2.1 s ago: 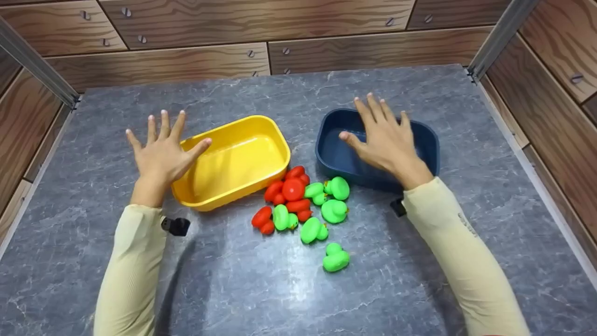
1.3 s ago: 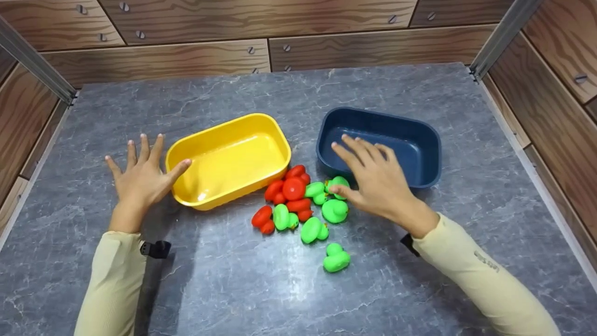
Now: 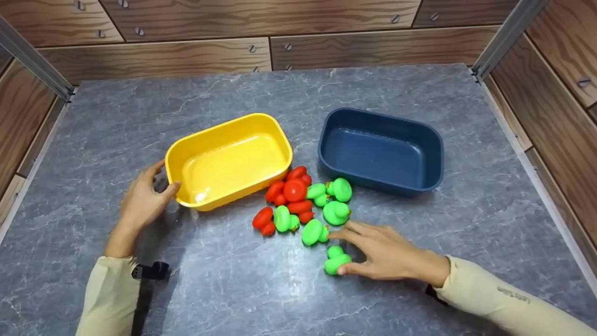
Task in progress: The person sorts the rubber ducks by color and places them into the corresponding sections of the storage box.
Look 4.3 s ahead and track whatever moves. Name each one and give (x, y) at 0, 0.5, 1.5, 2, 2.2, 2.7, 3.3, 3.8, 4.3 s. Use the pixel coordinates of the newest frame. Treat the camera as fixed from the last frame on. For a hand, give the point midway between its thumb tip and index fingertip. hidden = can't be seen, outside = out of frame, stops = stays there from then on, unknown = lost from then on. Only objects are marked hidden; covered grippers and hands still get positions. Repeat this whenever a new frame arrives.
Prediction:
green rubber duck: (337, 261) (337, 262) (338, 230) (327, 194) (316, 169) (282, 135) (270, 133) (269, 134) (261, 166)
right hand: (338, 255) (339, 263) (342, 230) (329, 196) (319, 173) (289, 139) (279, 137) stops

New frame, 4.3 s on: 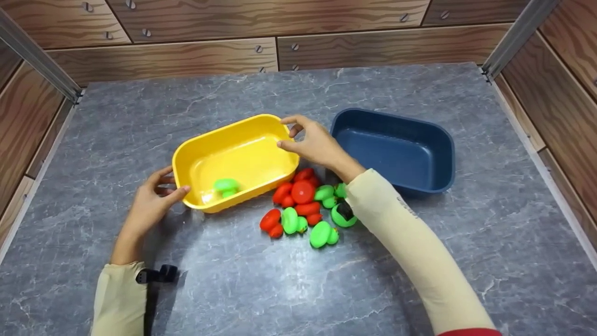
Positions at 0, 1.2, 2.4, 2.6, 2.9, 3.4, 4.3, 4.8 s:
green rubber duck: (324, 234) (324, 234) (324, 234) (324, 234) (324, 234) (323, 235) (319, 229) (312, 206)
right hand: (289, 139) (306, 178) (333, 227) (331, 230) (328, 235) (331, 237) (330, 231) (321, 211)

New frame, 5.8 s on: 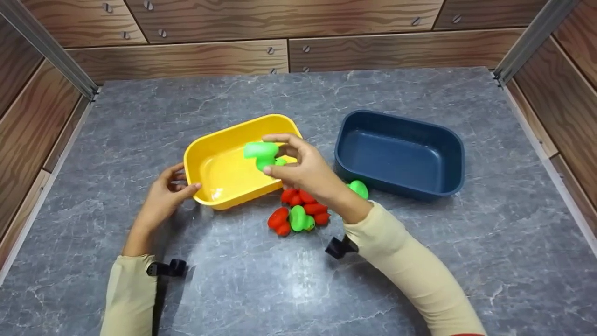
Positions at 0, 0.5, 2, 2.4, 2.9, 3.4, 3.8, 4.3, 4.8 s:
green rubber duck: (262, 154) (250, 143) (220, 194) stops
right hand: (273, 161) (263, 150) (280, 149) (289, 154) (311, 176) (334, 190) (349, 199) (358, 210) (359, 219)

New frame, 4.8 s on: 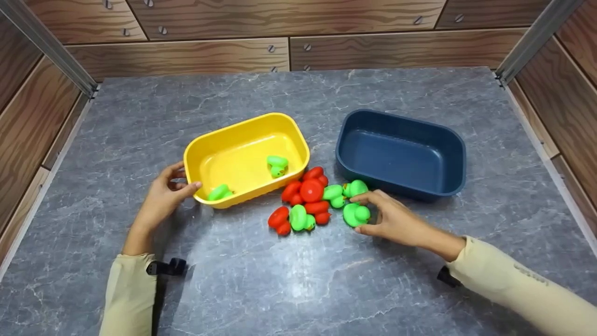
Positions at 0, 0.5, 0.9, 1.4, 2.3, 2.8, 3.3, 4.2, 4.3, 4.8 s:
green rubber duck: (356, 215) (357, 215) (351, 219) (349, 219) (345, 216) (342, 203) (328, 190) (291, 162) (289, 162) (275, 156)
right hand: (359, 219) (363, 220) (358, 223) (356, 224) (349, 220) (347, 208) (331, 197) (296, 168) (294, 168) (281, 162)

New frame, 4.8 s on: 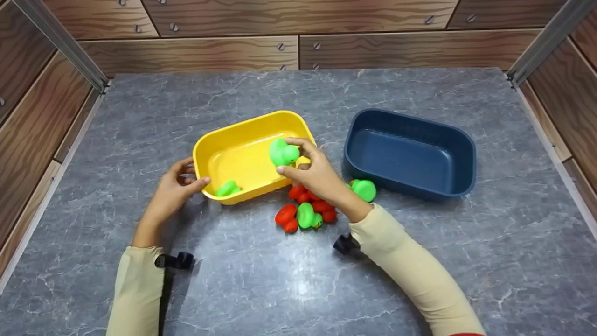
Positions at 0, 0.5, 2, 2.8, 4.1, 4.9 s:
green rubber duck: (284, 153) (269, 155) (225, 157) stops
right hand: (290, 160) (277, 160) (309, 182) (313, 210) (314, 222) (317, 212)

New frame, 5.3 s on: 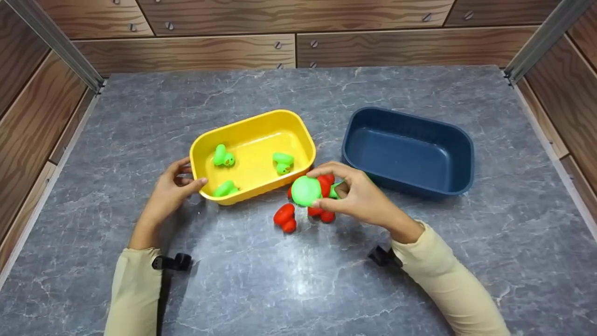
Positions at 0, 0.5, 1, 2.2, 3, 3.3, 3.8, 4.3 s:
green rubber duck: (306, 191) (295, 168) (282, 151) (269, 173) stops
right hand: (318, 195) (309, 173) (296, 154) (281, 149) (325, 170) (346, 178) (372, 193) (376, 203)

